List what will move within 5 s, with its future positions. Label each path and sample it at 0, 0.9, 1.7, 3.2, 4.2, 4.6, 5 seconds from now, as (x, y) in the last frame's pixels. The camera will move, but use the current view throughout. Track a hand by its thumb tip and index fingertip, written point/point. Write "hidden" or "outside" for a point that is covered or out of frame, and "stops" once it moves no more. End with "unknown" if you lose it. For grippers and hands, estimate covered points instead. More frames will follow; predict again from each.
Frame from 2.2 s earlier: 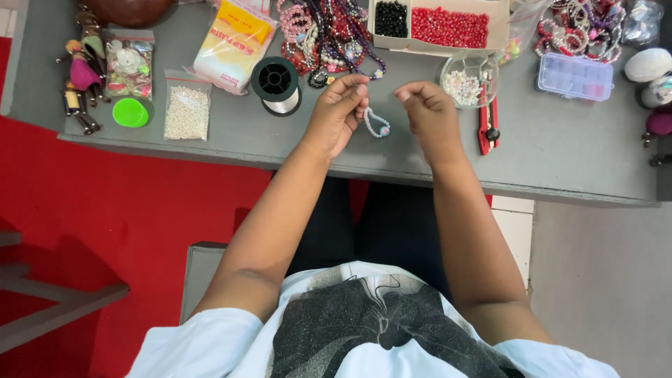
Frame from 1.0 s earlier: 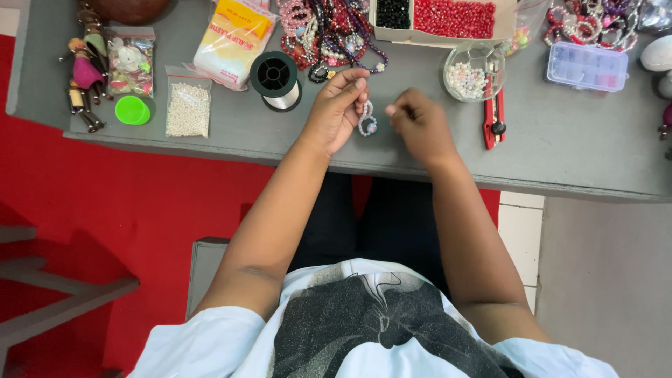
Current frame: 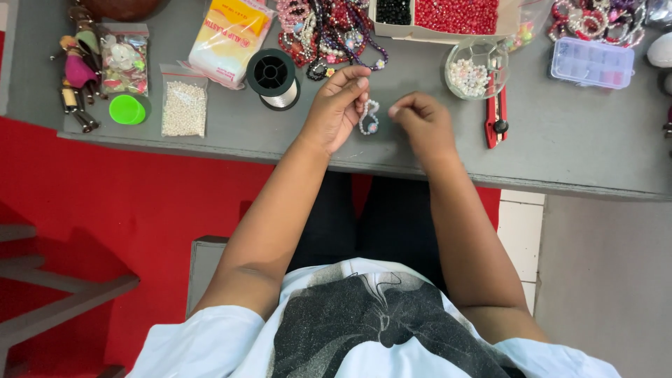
small white beaded bracelet: (370, 118) (374, 127) (370, 120) (369, 125) (390, 113) (388, 122) (384, 124)
left hand: (366, 83)/(367, 73) (388, 104)/(396, 103) (370, 85)/(372, 81) (387, 101)/(388, 97) (401, 113)/(392, 100) (401, 107)/(396, 104) (394, 102)/(396, 98)
right hand: (393, 112)/(395, 115) (403, 84)/(404, 82) (377, 84)/(374, 76) (380, 109)/(384, 105) (397, 93)/(398, 95) stops

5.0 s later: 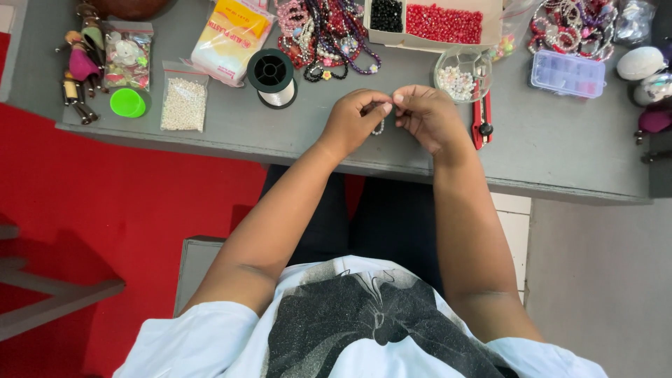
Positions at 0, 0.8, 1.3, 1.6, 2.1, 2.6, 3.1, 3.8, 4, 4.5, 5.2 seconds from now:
small white beaded bracelet: (379, 125) (377, 127) (381, 126) (382, 127) (381, 124) (389, 124) (390, 119) (402, 111) (409, 105) (405, 117) (400, 103)
left hand: (388, 103)/(390, 100) (384, 103)/(388, 101) (387, 108)/(390, 103) (396, 110)/(391, 103) (389, 106)/(390, 103) (396, 99)/(398, 101) (396, 96)/(397, 97) (411, 113)/(413, 112) (404, 108)/(403, 98) (402, 103)/(410, 93) (373, 85)/(382, 87)
right hand: (394, 99)/(394, 100) (390, 98)/(391, 97) (392, 98)/(393, 97) (392, 99)/(393, 98) (395, 99)/(398, 99) (407, 96)/(407, 96) (404, 91)/(409, 90) (424, 99)/(432, 103) (425, 98)/(434, 105) (414, 100)/(422, 104) (429, 90)/(427, 89)

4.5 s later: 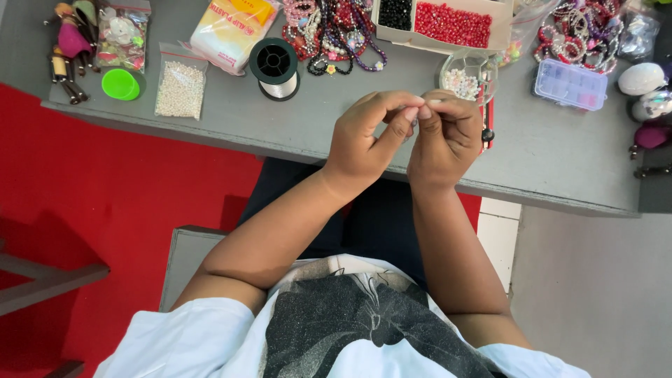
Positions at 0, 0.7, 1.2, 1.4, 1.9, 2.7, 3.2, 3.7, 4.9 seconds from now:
small white beaded bracelet: (414, 122) (407, 107) (404, 114) (399, 120) (372, 117) (420, 130) (371, 161) (370, 127) (372, 128)
red utility knife: (487, 118) (487, 118) (487, 118) (487, 118) (487, 118) (487, 118) (487, 118) (500, 121) (445, 91)
left hand: (412, 107)/(421, 99) (383, 87)/(391, 89) (387, 94)/(392, 98) (387, 96)/(394, 100) (360, 86)/(365, 86) (426, 143)/(428, 108) (389, 102)/(390, 120) (366, 75)/(380, 84) (369, 89)/(385, 86)
right hand: (423, 105)/(431, 109) (438, 95)/(435, 94) (439, 99)/(440, 100) (449, 97)/(446, 99) (499, 94)/(496, 96) (498, 98)/(498, 99) (502, 83)/(503, 87) (498, 127)/(499, 129) (416, 116)/(436, 99)

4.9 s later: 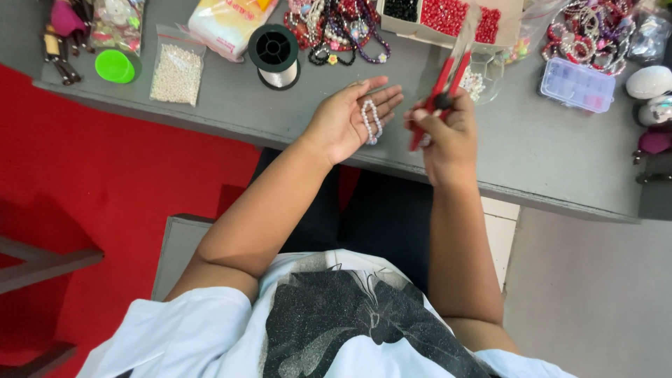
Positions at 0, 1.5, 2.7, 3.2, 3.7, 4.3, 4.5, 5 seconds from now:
red utility knife: (445, 86) (416, 101) (430, 103) (417, 107) (429, 105) (430, 110) (420, 111) (430, 115)
left hand: (369, 81)/(385, 79) (347, 77)/(363, 67) (355, 76)/(372, 77) (353, 76)/(368, 78) stops
right hand: (415, 110)/(436, 94) (390, 117)/(395, 112) (398, 116)/(411, 108) (392, 125)/(396, 116) (388, 118)/(406, 112) (393, 120)/(410, 113) (383, 126)/(398, 117) (394, 123)/(409, 116)

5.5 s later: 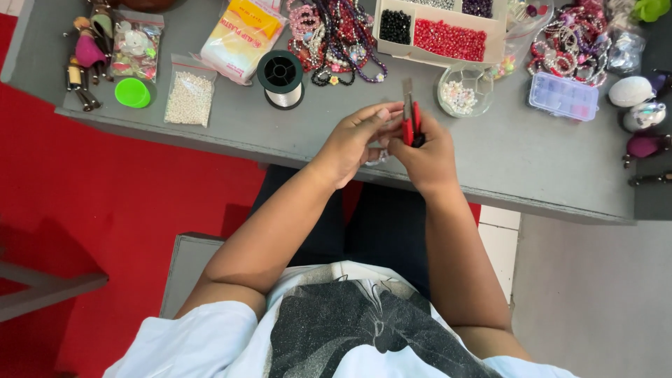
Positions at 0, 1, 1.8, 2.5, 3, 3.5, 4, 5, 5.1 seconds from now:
small white beaded bracelet: (378, 159) hidden (342, 156) (330, 151) (341, 171) (357, 181) (360, 185) (353, 161) (353, 156)
red utility knife: (412, 124) (450, 112) (424, 112) (398, 141) (399, 135) (400, 143) (408, 137) (453, 137) (449, 137)
left hand: (387, 113)/(401, 107) (396, 129)/(401, 139) (358, 105)/(362, 109) (347, 97)/(350, 100) (373, 126)/(376, 126) (389, 136)/(392, 137) (391, 144)/(393, 144) (365, 112)/(368, 115) (361, 103)/(367, 105)
right hand: (383, 143)/(387, 129) (407, 121)/(427, 112) (422, 138)/(422, 105) (400, 155)/(404, 130) (402, 145)/(402, 122) (405, 148)/(406, 126) (413, 145)/(414, 123) (458, 151)/(458, 126) (454, 151)/(454, 126)

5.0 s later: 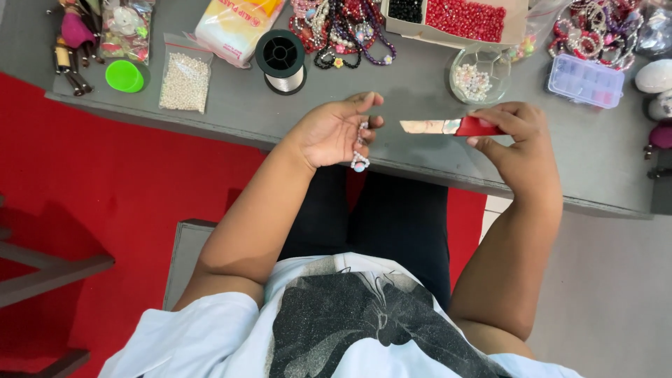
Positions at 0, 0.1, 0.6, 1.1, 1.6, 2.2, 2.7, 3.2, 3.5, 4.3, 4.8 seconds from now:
small white beaded bracelet: (360, 152) (360, 147) (361, 136) (371, 151) (372, 154) (367, 163) (359, 156) hidden hidden hidden (353, 129)
red utility knife: (466, 127) (463, 127) (475, 126) (420, 120) (439, 112) (464, 111) (494, 111) (439, 132) (399, 133) (394, 111) (421, 150)
left hand: (373, 100)/(377, 103) (369, 90)/(376, 92) (361, 74)/(385, 86) (382, 88)/(412, 100) (395, 123)/(405, 123) (394, 134)/(401, 140) (384, 121)/(394, 127) (375, 107)/(385, 114) (368, 106)/(384, 112) (377, 106)/(387, 114) (357, 92)/(371, 95)
right hand: (472, 141)/(473, 115) (467, 141)/(468, 115) (475, 139)/(482, 118) (391, 115)/(392, 114) (407, 111)/(408, 112) (436, 104)/(436, 110) (472, 92)/(462, 109) (452, 112)/(413, 103) (402, 139)/(392, 101) (397, 122)/(395, 94) (415, 136)/(421, 95)

